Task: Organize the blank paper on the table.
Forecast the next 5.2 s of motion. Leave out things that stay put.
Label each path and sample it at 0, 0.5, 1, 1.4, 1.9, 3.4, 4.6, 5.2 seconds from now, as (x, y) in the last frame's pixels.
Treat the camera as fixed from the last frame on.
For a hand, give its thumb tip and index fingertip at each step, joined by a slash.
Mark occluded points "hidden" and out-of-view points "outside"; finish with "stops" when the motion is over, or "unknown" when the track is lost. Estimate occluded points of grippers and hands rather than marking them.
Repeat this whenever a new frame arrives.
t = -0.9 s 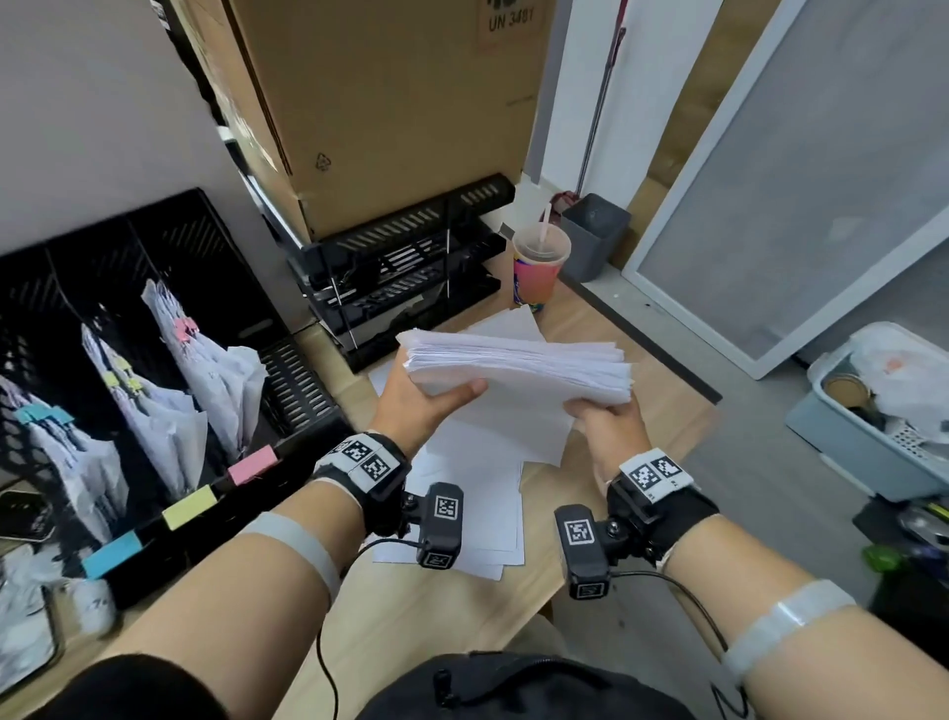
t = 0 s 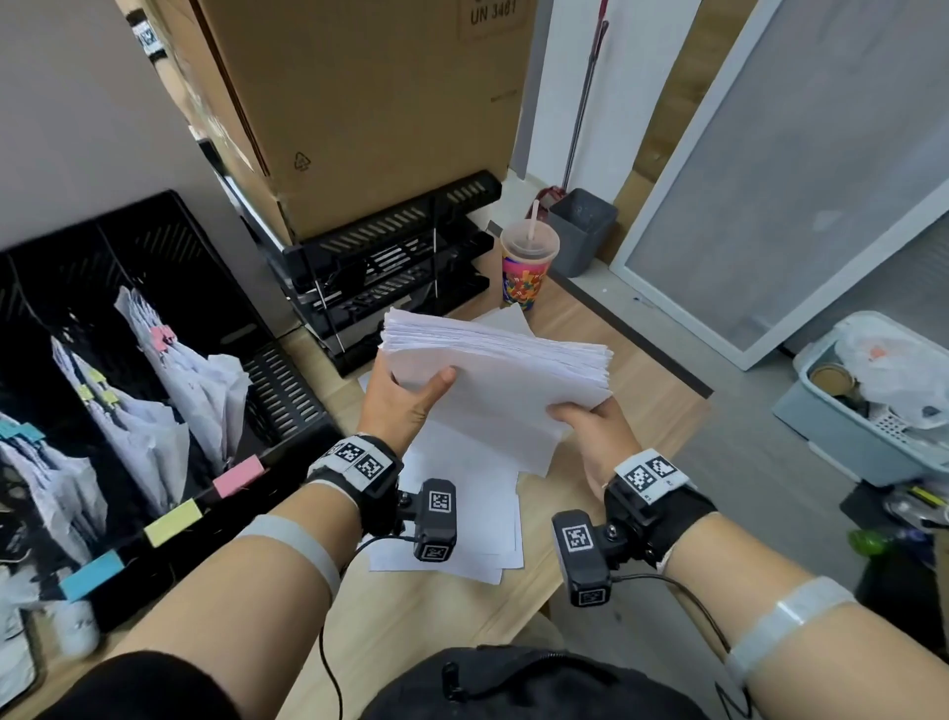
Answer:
thick stack of white paper: (494, 379) (486, 381) (494, 381) (507, 343) (478, 380) (507, 420) (476, 470) (474, 359)
loose white paper sheets: (463, 487) (463, 487) (463, 487) (463, 487) (463, 487) (428, 502) hidden hidden
left hand: (458, 366)/(424, 346) (445, 366)/(413, 355) (461, 383)/(438, 366) (421, 364)/(406, 335) (397, 476)/(399, 444) (390, 485)/(385, 446) (435, 478)/(412, 465) (434, 362)/(400, 337)
right hand: (548, 410)/(547, 376) (543, 403)/(543, 383) (541, 415)/(545, 401) (541, 376)/(541, 392) (503, 410)/(512, 426) (556, 434)/(585, 421) (523, 453)/(528, 422) (535, 380)/(561, 330)

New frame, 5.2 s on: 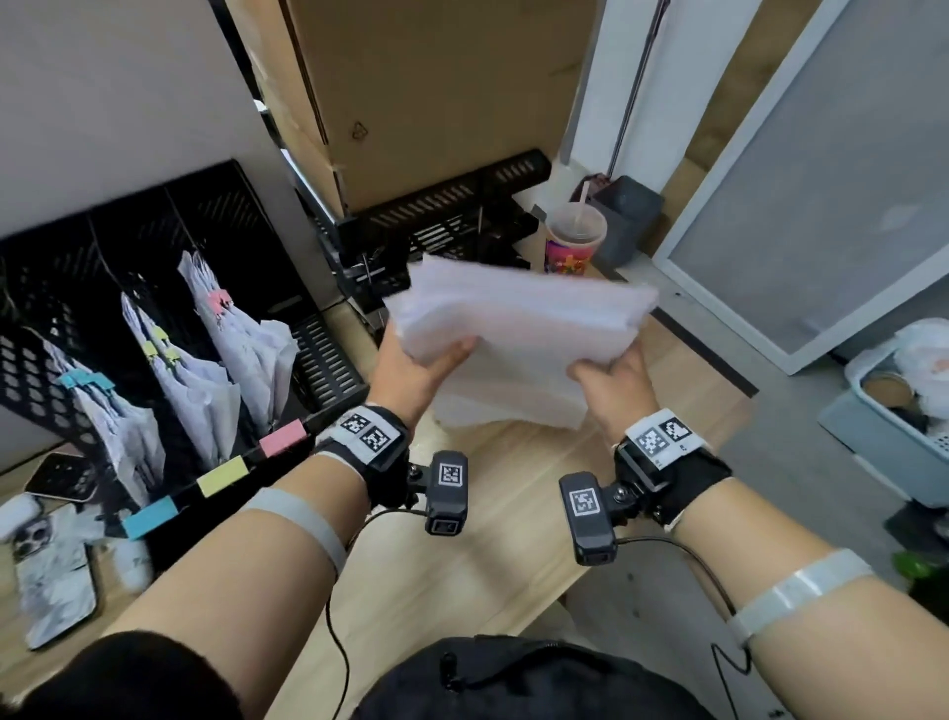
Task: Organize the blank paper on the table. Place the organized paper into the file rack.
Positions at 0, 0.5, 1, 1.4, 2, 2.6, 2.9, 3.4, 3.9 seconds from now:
thick stack of white paper: (515, 338) (520, 344) (522, 359) (524, 350) (519, 365) (380, 319) (320, 304) (257, 278) (244, 252)
left hand: (476, 339)/(442, 313) (497, 352)/(443, 305) (493, 357)/(473, 329) (480, 340)/(474, 327) (474, 364)/(473, 357) (324, 306)/(314, 297) (262, 370)/(252, 329) (227, 370)/(201, 316) (222, 362)/(190, 319)
right hand: (576, 363)/(605, 314) (574, 334)/(598, 312) (606, 285)/(612, 305) (563, 362)/(590, 325) (558, 404)/(568, 393) (421, 369)/(417, 362) (376, 340)/(364, 343) (335, 309)/(281, 273) (288, 325)/(294, 282)

